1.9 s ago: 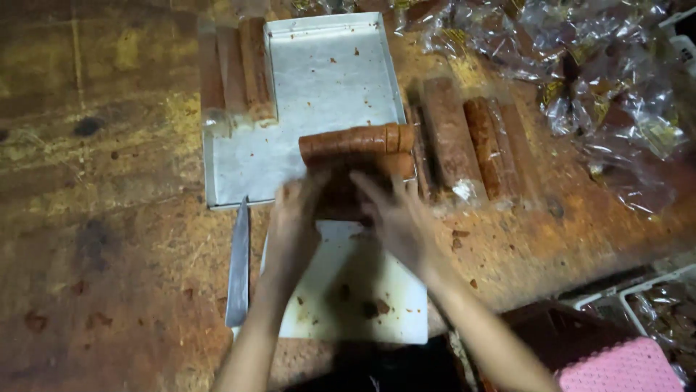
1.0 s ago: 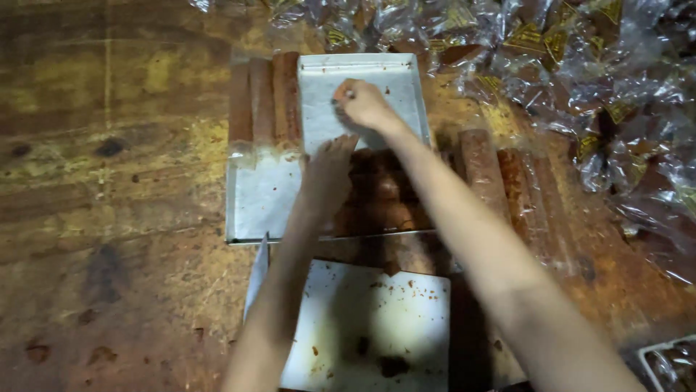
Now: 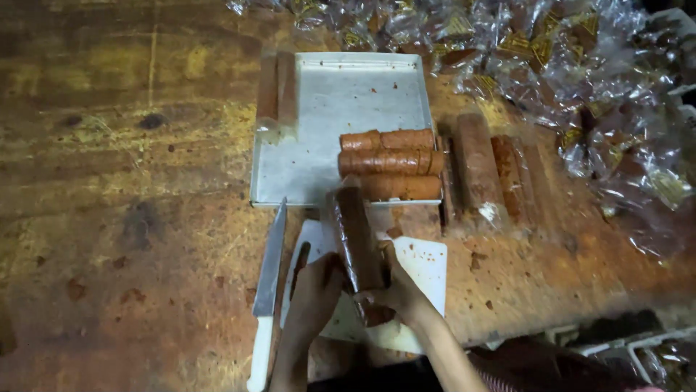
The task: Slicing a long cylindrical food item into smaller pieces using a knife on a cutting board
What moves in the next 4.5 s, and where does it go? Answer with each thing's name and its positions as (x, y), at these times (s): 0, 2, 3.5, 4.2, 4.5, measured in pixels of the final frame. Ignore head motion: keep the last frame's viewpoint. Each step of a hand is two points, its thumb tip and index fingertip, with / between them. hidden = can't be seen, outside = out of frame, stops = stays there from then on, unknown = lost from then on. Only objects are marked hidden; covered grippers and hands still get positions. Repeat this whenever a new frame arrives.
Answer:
white-handled knife: (268, 294) (268, 294) (348, 268) (343, 290) (342, 298)
thick brown cake roll: (359, 253) (380, 275) (391, 282) stops
left hand: (336, 273)/(346, 272) (199, 380)/outside (344, 310)/(342, 301) (348, 357)/(331, 324) (341, 361)/(332, 338)
right hand: (360, 296)/(374, 254) (380, 299)/(376, 257) (374, 294)/(372, 271) (368, 291)/(372, 270) (366, 291)/(373, 269)

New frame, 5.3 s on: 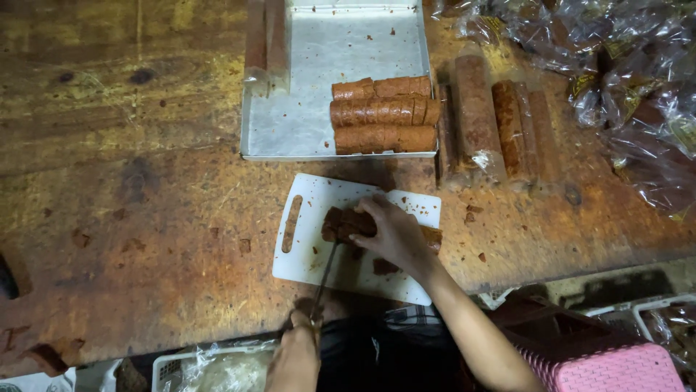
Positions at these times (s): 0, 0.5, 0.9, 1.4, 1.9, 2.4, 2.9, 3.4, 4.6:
white-handled knife: (321, 292) (316, 312) (332, 257) (356, 218) (351, 235) (344, 263) (333, 294) (338, 289) (360, 249)
left hand: (315, 327)/(307, 334) (314, 341)/(296, 350) (331, 276)/(318, 264) (356, 243)/(342, 244) (371, 308)/(344, 266) (345, 299)/(338, 290) (328, 329)/(322, 326) (337, 309)/(322, 320) (358, 275)/(349, 285)
right hand: (354, 239)/(359, 213) (352, 247)/(358, 215) (366, 246)/(366, 217) (391, 242)/(375, 220) (367, 239)/(372, 218) (366, 239)/(373, 218) (367, 238)/(373, 214) (377, 255)/(371, 216) (382, 241)/(390, 221)

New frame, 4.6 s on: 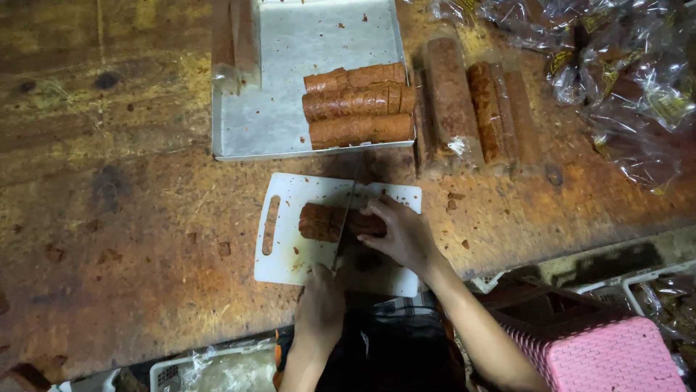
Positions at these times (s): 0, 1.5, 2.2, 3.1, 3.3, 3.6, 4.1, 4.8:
white-handled knife: (339, 246) (333, 269) (360, 217) (343, 279) (337, 298) (328, 317) (365, 235) (363, 254)
left hand: (337, 273)/(329, 283) (330, 293)/(325, 292) (359, 246)/(356, 250) (342, 302)/(333, 314) (335, 319)/(323, 337) (328, 342)/(309, 358) (360, 275)/(364, 267) (370, 273)/(353, 283)
right hand: (358, 237)/(365, 217) (373, 250)/(366, 215) (395, 248)/(380, 219) (371, 241)/(375, 215) (370, 242)/(375, 216) (372, 254)/(375, 215) (395, 251)/(394, 232) (386, 245)/(391, 227)

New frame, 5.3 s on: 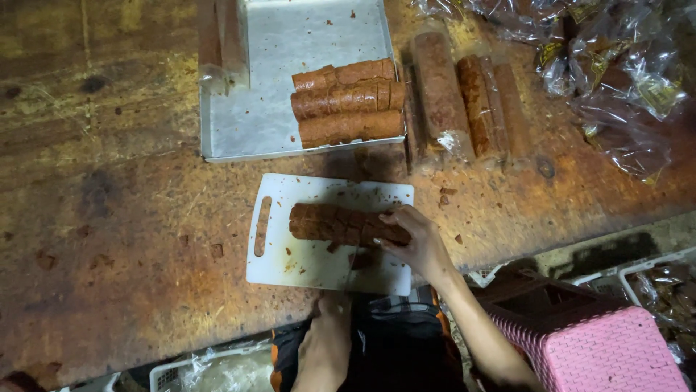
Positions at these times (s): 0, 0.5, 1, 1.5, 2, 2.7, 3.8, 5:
white-handled knife: (348, 281) (330, 323) (368, 242) (376, 220) (360, 272) (342, 322) (374, 263) (369, 310)
left hand: (346, 298)/(337, 310) (331, 349)/(311, 363) (365, 285)/(355, 280) (380, 249)/(365, 258) (355, 301)/(349, 313) (344, 347)/(320, 359) (377, 290)/(359, 292) (380, 330)/(373, 335)
right hand: (376, 243)/(382, 222) (376, 245)/(382, 221) (399, 254)/(392, 217) (407, 256)/(398, 227) (390, 249)/(397, 227) (396, 253)/(397, 225) (399, 249)/(406, 231) (414, 251)/(406, 229)

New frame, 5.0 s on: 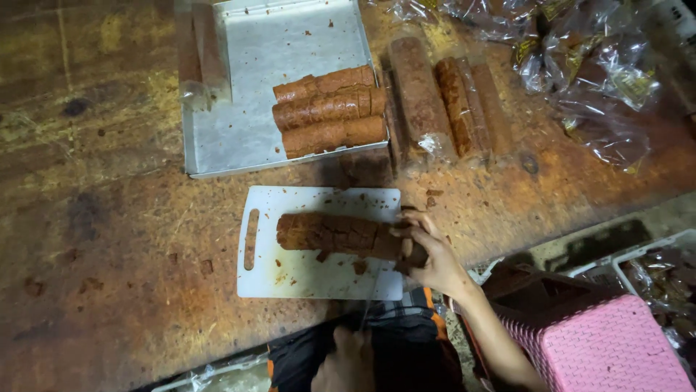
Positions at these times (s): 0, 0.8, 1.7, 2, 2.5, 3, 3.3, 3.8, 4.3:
white-handled knife: (364, 316) (385, 254) (363, 315) (363, 314) (217, 276) (215, 262) stops
thick brown cake roll: (343, 235) (343, 236) (343, 239) (340, 238) (339, 232) (341, 228) (315, 162) (248, 115) (257, 128)
left hand: (374, 336)/(367, 341) (390, 281)/(364, 265) (360, 342)/(342, 358) (364, 335)/(352, 352) (239, 302)/(220, 312) (302, 263)/(304, 208) (288, 190)/(282, 145) (270, 153)/(234, 134) (273, 164)/(226, 139)
right hand: (401, 255)/(392, 234) (399, 258)/(400, 237) (396, 262)/(408, 243) (408, 264)/(420, 245) (395, 250)/(388, 214) (394, 248)/(370, 207) (374, 163)/(340, 130) (231, 81)/(226, 80) (230, 116)/(232, 77)

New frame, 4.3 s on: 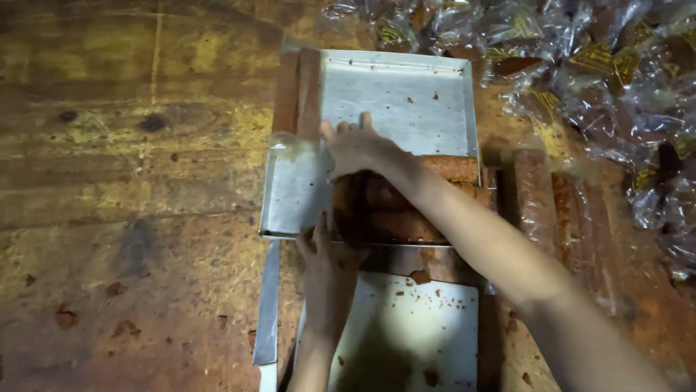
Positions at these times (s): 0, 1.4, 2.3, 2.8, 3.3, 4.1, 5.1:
white-handled knife: (266, 332) (266, 332) (266, 332) (266, 332) (266, 332) (329, 350) (345, 312)
slim brown cake roll: (309, 93) (428, 304) (394, 351) (407, 343) (385, 356) (388, 356) (388, 351)
clear plastic wrapper: (309, 97) (371, 354) hidden hidden hidden hidden hidden
left hand: (365, 254)/(321, 216) outside/(363, 376) unknown
right hand: (321, 180)/(331, 136) (431, 311)/(423, 282) outside/(400, 336) (421, 382)/(410, 327) (397, 385)/(380, 340) (374, 372)/(372, 351) (385, 369)/(372, 344)

